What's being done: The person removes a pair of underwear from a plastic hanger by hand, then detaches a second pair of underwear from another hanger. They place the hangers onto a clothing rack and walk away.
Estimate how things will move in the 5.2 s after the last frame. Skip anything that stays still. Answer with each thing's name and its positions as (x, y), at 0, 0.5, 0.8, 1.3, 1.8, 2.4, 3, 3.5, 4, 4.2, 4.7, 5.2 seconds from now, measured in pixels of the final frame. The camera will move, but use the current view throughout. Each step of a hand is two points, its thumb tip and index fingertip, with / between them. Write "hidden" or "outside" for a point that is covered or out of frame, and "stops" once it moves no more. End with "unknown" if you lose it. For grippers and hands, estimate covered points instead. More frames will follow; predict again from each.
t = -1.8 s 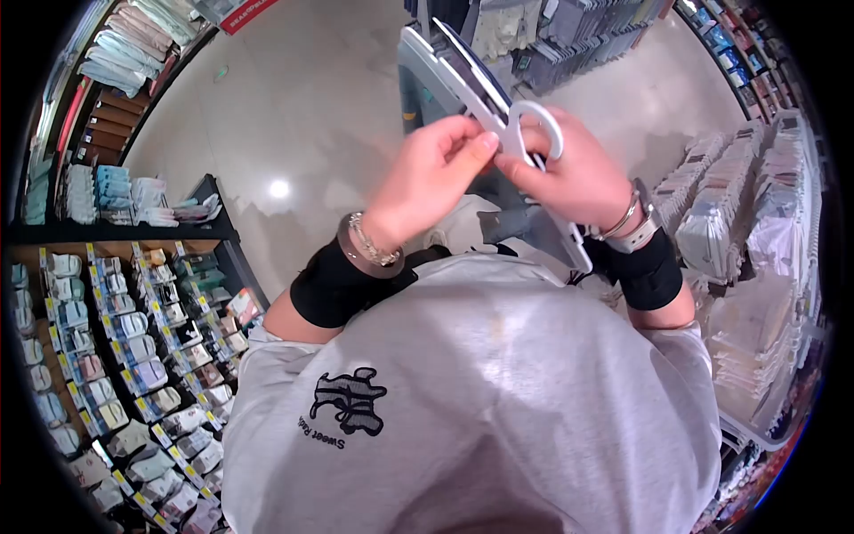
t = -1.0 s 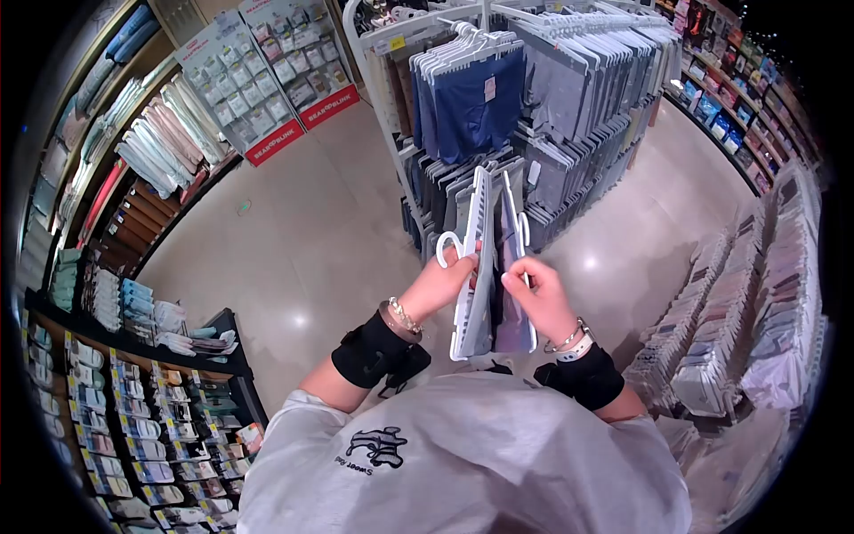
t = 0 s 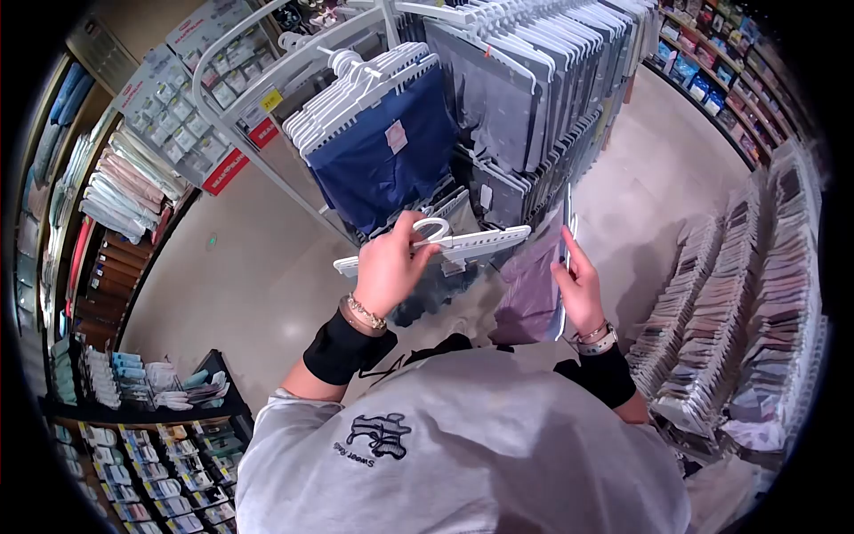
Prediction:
teal patterned underwear on white hanger: (443, 271) (442, 174) (418, 145) (411, 144) (404, 148) (388, 152) stops
purple underwear with blue waistband on white hanger: (536, 280) (526, 251) (506, 242) (507, 235) (529, 194) (500, 183) (494, 142) (437, 186) (431, 202) (417, 202) (399, 208) (400, 197)
left hand: (435, 249)/(421, 224) (400, 123)/(388, 115) (383, 98)/(372, 98) (374, 96)/(358, 102) (362, 101)/(353, 92) (463, 171)/(458, 158) (494, 242)/(493, 155) (397, 159)/(422, 153) (364, 165)/(396, 156) (362, 180)/(392, 169) (365, 174)/(385, 192) (354, 174)/(376, 173)
right hand: (555, 267)/(566, 229) (534, 236)/(538, 209) (527, 232)/(528, 205) (523, 227)/(522, 199) (586, 190)/(597, 139) (598, 152)/(561, 108) (499, 134)/(533, 102) (475, 166)/(476, 105) (492, 139)/(501, 116) (474, 167)/(484, 163) (461, 180)/(464, 175) (462, 198)/(472, 197)

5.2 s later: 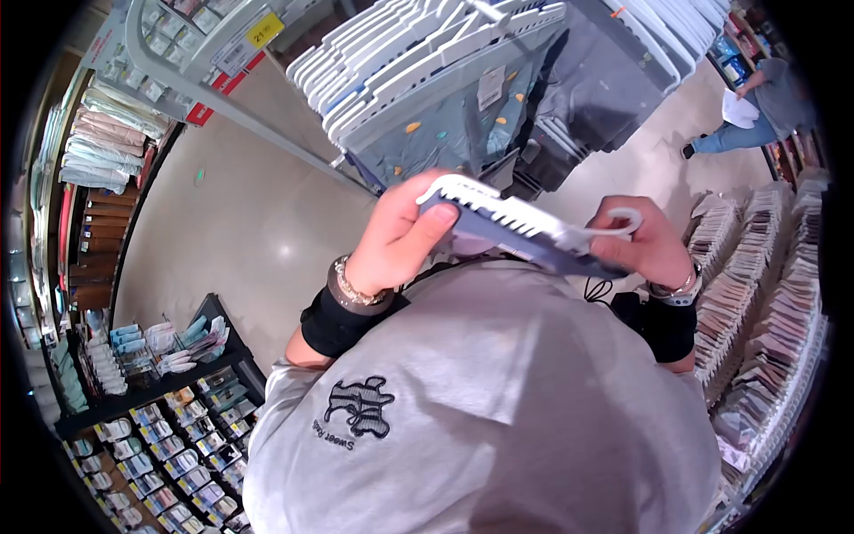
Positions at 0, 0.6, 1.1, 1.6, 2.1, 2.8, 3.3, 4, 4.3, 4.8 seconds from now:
purple underwear with blue waistband on white hanger: (514, 240) (576, 229) (603, 235) (617, 241) (583, 253) (589, 253) (565, 248) (545, 230) (573, 211) (546, 178)
left hand: (452, 208)/(476, 191) (576, 225)/(575, 213) (607, 229)/(597, 227) (591, 240)/(577, 242) (565, 259)/(570, 236) (558, 261)/(540, 238) (551, 234)/(529, 219) (533, 194)/(512, 200) (526, 127)/(502, 138) (447, 117)/(435, 133)
right hand: (593, 248)/(601, 246) (589, 217)/(591, 210) (609, 235)/(615, 237) (635, 239)/(638, 242) (609, 203)/(611, 222) (583, 193)/(587, 205) (578, 233)/(565, 220) (573, 225)/(560, 226) (585, 180)/(561, 134) (645, 205)/(648, 159)

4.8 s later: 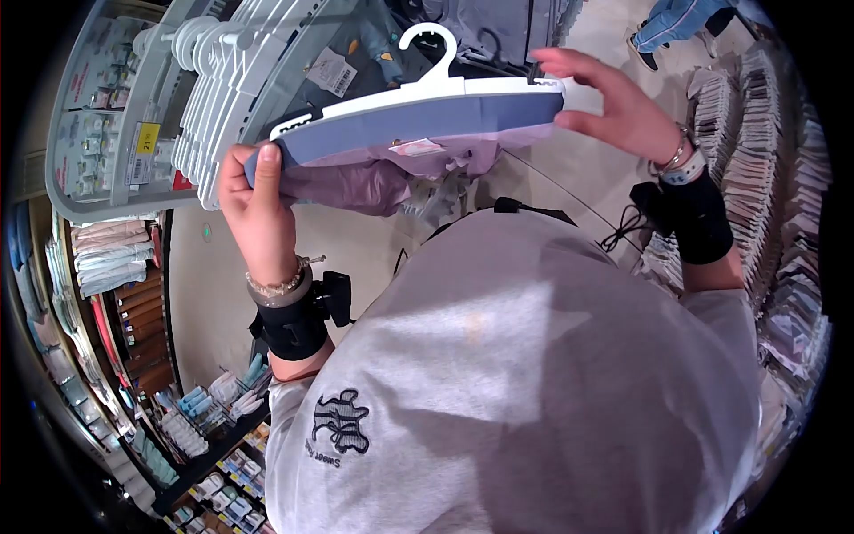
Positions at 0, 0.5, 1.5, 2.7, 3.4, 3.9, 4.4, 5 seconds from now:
purple underwear with blue waistband on white hanger: (411, 140) (419, 159) (389, 217) (381, 240) (386, 259) (380, 248) (390, 241) (396, 232)
left hand: (266, 150)/(268, 167) (285, 153)/(285, 169) (357, 230)/(340, 235) (341, 245)/(315, 241) (354, 271)/(305, 250) (351, 261)/(291, 239) (355, 242)/(293, 237) (363, 231)/(316, 212)
right hand: (562, 114)/(541, 55) (513, 136)/(530, 118) (426, 224)/(436, 190) (418, 236)/(444, 207) (433, 256)/(427, 212) (419, 232)/(430, 205) (427, 226)/(442, 203) (432, 236)/(454, 210)

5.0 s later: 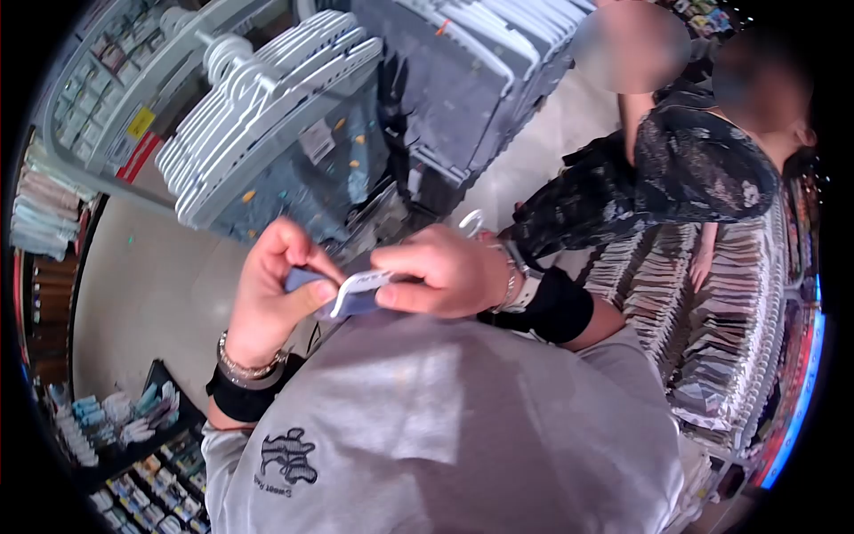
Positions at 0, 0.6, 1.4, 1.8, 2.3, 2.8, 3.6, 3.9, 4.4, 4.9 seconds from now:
purple underwear with blue waistband on white hanger: (358, 291) (347, 307) (366, 317) (378, 308) (378, 308) (379, 300) (354, 302) (355, 296) (371, 301) (374, 297)
left hand: (336, 285)/(298, 261) (321, 284)/(347, 246) (342, 358)/(348, 348) (358, 354)/(366, 349) (363, 347)/(364, 350) (372, 336)/(372, 337) (353, 339)/(354, 339) (357, 339)/(359, 339) (367, 333)/(367, 338) (367, 325)/(373, 330)
right hand: (383, 299)/(400, 283) (406, 319)/(379, 320) (393, 359)/(395, 372) (414, 361)/(394, 397) (410, 376)/(403, 398) (409, 378)/(402, 398) (392, 376)/(387, 394) (388, 376)/(388, 394) (405, 371)/(401, 388) (404, 366)/(397, 382)

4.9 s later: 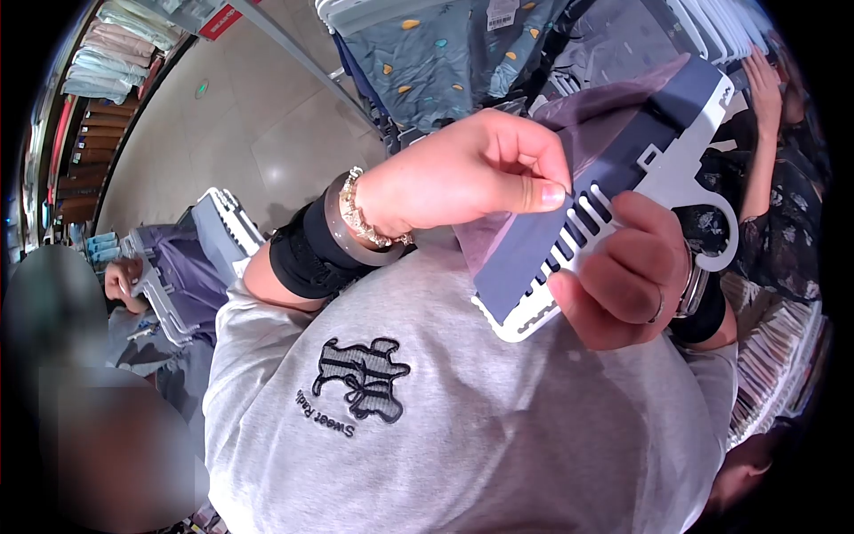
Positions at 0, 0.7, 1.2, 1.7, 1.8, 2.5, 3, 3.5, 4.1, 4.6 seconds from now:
purple underwear with blue waistband on white hanger: (598, 167) (587, 149) (581, 125) (487, 145) (449, 166) (501, 45) (437, 80) (437, 80) hidden hidden
left hand: (566, 199)/(561, 209) (567, 217)/(552, 223) (572, 199)/(583, 208) (443, 156)/(499, 165) (425, 185)/(488, 193) (314, 317)/(326, 291) (332, 350)/(339, 332) (289, 433)/(299, 422) (326, 422)/(330, 415) (384, 432)/(386, 425)
right hand: (575, 268)/(574, 284) (580, 262)/(564, 281) (582, 228)/(569, 239) (560, 92)/outside (547, 106)/(547, 24) outside (529, 31)/outside (453, 339)/(469, 320) (449, 439)/(459, 431) (409, 504)/(416, 504)

